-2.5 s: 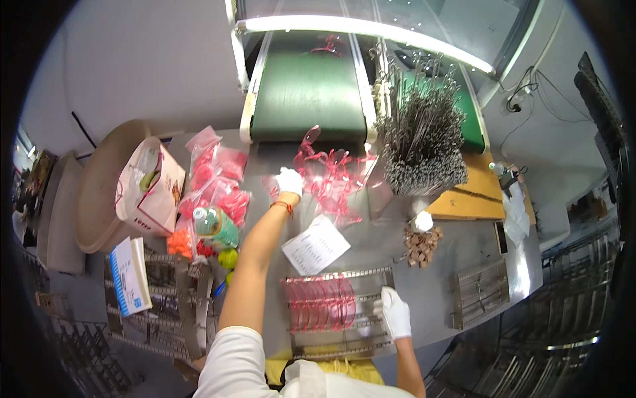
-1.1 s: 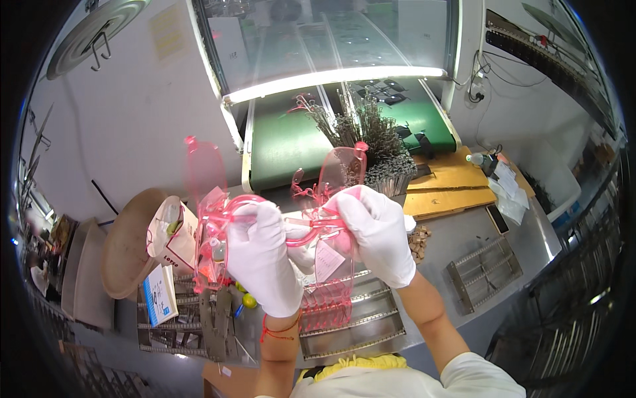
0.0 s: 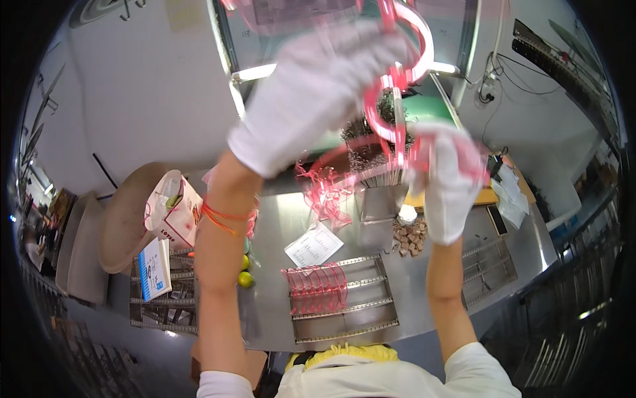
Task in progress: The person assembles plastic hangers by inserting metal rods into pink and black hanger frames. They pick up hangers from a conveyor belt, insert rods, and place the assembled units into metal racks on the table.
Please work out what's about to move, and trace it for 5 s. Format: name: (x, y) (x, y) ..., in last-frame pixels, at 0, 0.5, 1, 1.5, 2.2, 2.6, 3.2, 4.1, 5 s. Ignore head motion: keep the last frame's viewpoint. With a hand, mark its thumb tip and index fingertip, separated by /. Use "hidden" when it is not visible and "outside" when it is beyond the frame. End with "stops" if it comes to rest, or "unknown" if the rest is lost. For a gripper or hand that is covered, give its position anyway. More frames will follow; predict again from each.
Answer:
pink plastic hanger frame: (397, 78) (361, 59) (308, 284) (287, 295) (114, 241) hidden hidden hidden hidden
pink plastic hanger frame: (316, 177) (316, 177) (316, 177) (316, 177) (316, 177) (316, 177) (303, 178) (271, 157) (384, 198)
left hand: (388, 60)/(382, 66) (356, 52)/(357, 32) (311, 284)/(322, 290) (277, 299)/(285, 299) (124, 244)/(121, 241) (254, 200)/(254, 186) (298, 181)/(298, 183) (269, 165)/(274, 169) (364, 187)/(368, 198)
right hand: (428, 134)/(408, 126) (428, 77)/(408, 101) (373, 261)/(371, 267) (350, 271)/(359, 277) (361, 270)/(368, 275) (360, 272)/(366, 276) (359, 276)/(364, 285) (352, 248)/(345, 255) (447, 188)/(430, 192)

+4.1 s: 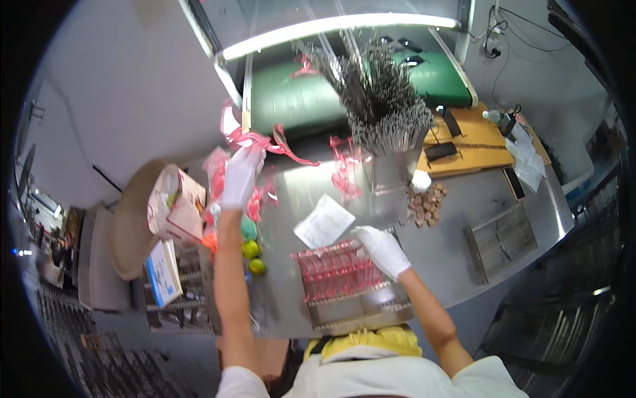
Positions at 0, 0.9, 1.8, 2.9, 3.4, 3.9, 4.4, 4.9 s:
pink plastic hanger frame: (254, 141) (388, 190) (376, 196) (65, 255) hidden hidden hidden hidden
pink plastic hanger frame: (283, 151) hidden hidden (242, 182) (246, 176) (268, 179) (253, 171) (328, 181)
left hand: (256, 148)/(263, 152) (362, 172)/(370, 183) (364, 203)/(361, 192) (70, 266)/(71, 267) (250, 177)/(247, 179) (271, 183)/(271, 181) (258, 178)/(254, 165) (312, 191)/(312, 171)
right hand: (359, 229)/(353, 236) (470, 166)/(448, 171) (450, 151)/(414, 173) (378, 245)/(384, 249) (390, 246)/(391, 250) (440, 252)/(432, 256) (437, 249)/(426, 254) (410, 185)/(387, 184)

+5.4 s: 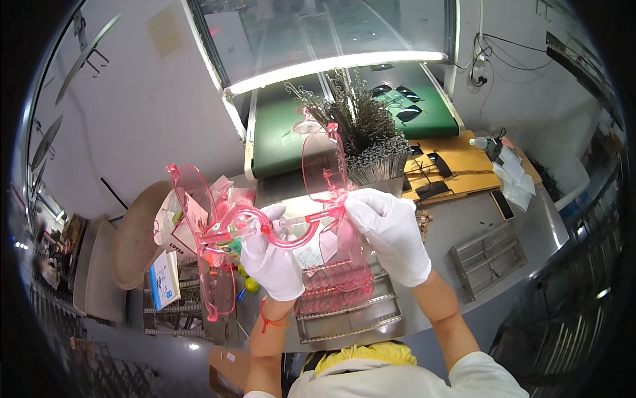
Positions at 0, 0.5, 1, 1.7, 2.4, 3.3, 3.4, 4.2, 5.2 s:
pink plastic hanger frame: (266, 225) (302, 215) (323, 232) (289, 265) (313, 291) (358, 291) (342, 302) hidden hidden
left hand: (277, 224)/(271, 209) (307, 216)/(313, 211) (302, 238)/(308, 225) (315, 273)/(314, 272) (307, 293)/(306, 282) (352, 300)/(353, 298) (342, 305)/(349, 306) (258, 344)/(244, 350) (257, 339)/(256, 346)
right hand: (343, 200)/(333, 204) (321, 285)/(308, 274) (374, 195)/(354, 198) (391, 238)/(389, 239) (373, 264)/(379, 270) (369, 275)/(369, 276) (369, 286)/(367, 275) (390, 258)/(394, 264) (356, 303)/(353, 295)

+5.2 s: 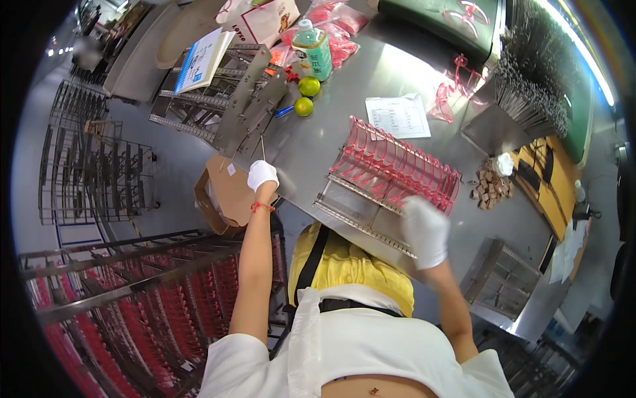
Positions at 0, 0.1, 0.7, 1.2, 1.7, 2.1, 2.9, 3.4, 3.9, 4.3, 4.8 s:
slotted metal rack with pink pieces: (390, 189) (389, 187) (392, 188) (395, 194) (396, 196) (396, 199) (388, 215) (386, 219) (389, 219) (392, 220) (397, 220)
thin metal rod: (262, 149) (265, 149) (264, 151) (260, 152) (270, 190) (256, 210) (268, 183) (278, 181) (307, 190) (317, 193) (314, 194)
left hand: (269, 165)/(264, 171) (272, 164)/(269, 171) (278, 164)/(275, 172) (259, 168)/(258, 173) (278, 241)/(278, 247) (238, 253)/(243, 251) (261, 168)/(268, 167) (269, 164)/(278, 164) (287, 175)/(294, 179) (305, 179)/(313, 181) (328, 183)/(333, 187)
right hand: (403, 211)/(408, 199) (365, 235)/(369, 219) (371, 236)/(369, 223) (380, 247)/(378, 232) (379, 248)/(376, 233) (382, 250)/(379, 237) (367, 196)/(354, 176) (367, 194)/(351, 179) (368, 193)/(349, 177) (367, 194)/(351, 177) (370, 195)/(355, 176)

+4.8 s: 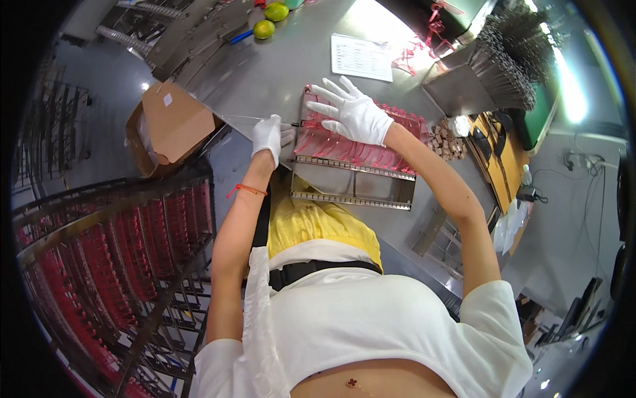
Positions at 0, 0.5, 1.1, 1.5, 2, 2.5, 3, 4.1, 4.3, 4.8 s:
pink plastic hanger frame: (437, 18) (437, 18) (437, 18) (437, 18) (437, 18) (427, 16) outside hidden hidden (567, 35)
slotted metal rack with pink pieces: (358, 152) (359, 154) (345, 160) (354, 156) (355, 118) stops
thin metal rod: (260, 120) (282, 124) (289, 126) hidden hidden hidden hidden hidden hidden hidden
left hand: (276, 114)/(280, 119) (240, 107)/(250, 115) (282, 118)/(285, 130) (295, 132)/(277, 126) (276, 64)/(282, 69) (239, 91)/(247, 92) outside outside/(547, 4) (560, 31)/(565, 49) (478, 43)/(482, 51)
right hand: (326, 125)/(311, 103) (341, 126)/(329, 100) (391, 134)/(382, 108) (420, 131)/(418, 131) (424, 98)/(418, 100) (417, 10)/(411, 17) outside (579, 80)/(556, 80) (580, 130)/(565, 125) (531, 83)/(505, 78)

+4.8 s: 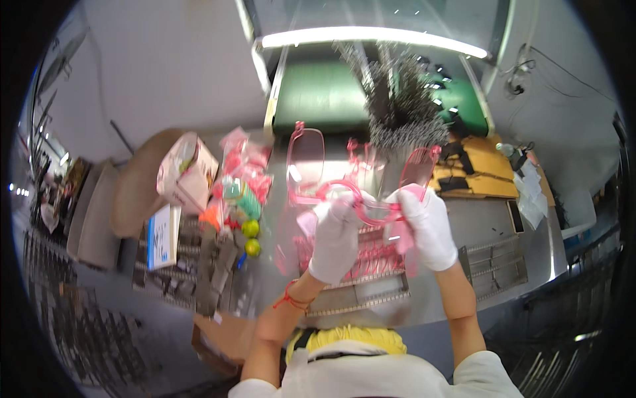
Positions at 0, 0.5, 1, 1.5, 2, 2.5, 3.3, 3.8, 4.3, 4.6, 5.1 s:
pink plastic hanger frame: (358, 203) (119, 170) hidden hidden hidden hidden hidden hidden hidden hidden hidden
pink plastic hanger frame: (359, 161) (359, 161) (359, 161) (359, 161) (359, 161) (359, 161) (359, 161) (366, 172) (296, 193) (309, 202) (343, 211)
pink plastic lens piece: hidden (369, 232) (466, 53) (369, 171) (338, 293) (324, 309) (314, 308) stops
left hand: (355, 206)/(365, 200) (119, 180)/(126, 178) (178, 139)/(163, 123) (254, 210)/(245, 197) (273, 312)/(261, 309) (262, 312)/(256, 305) (265, 298)/(264, 293) (271, 298)/(268, 292) (270, 263)/(268, 248) (306, 198)/(317, 165) (330, 210)/(360, 181)
right hand: (401, 193)/(387, 206) (363, 225)/(355, 224) (477, 27)/(429, 11) (356, 173)/(351, 161) (328, 287)/(325, 292) (318, 301)/(318, 302) (319, 304)/(314, 291) (362, 174)/(353, 171) (336, 197)/(328, 198) (371, 206)/(361, 215) (419, 223)/(401, 224)

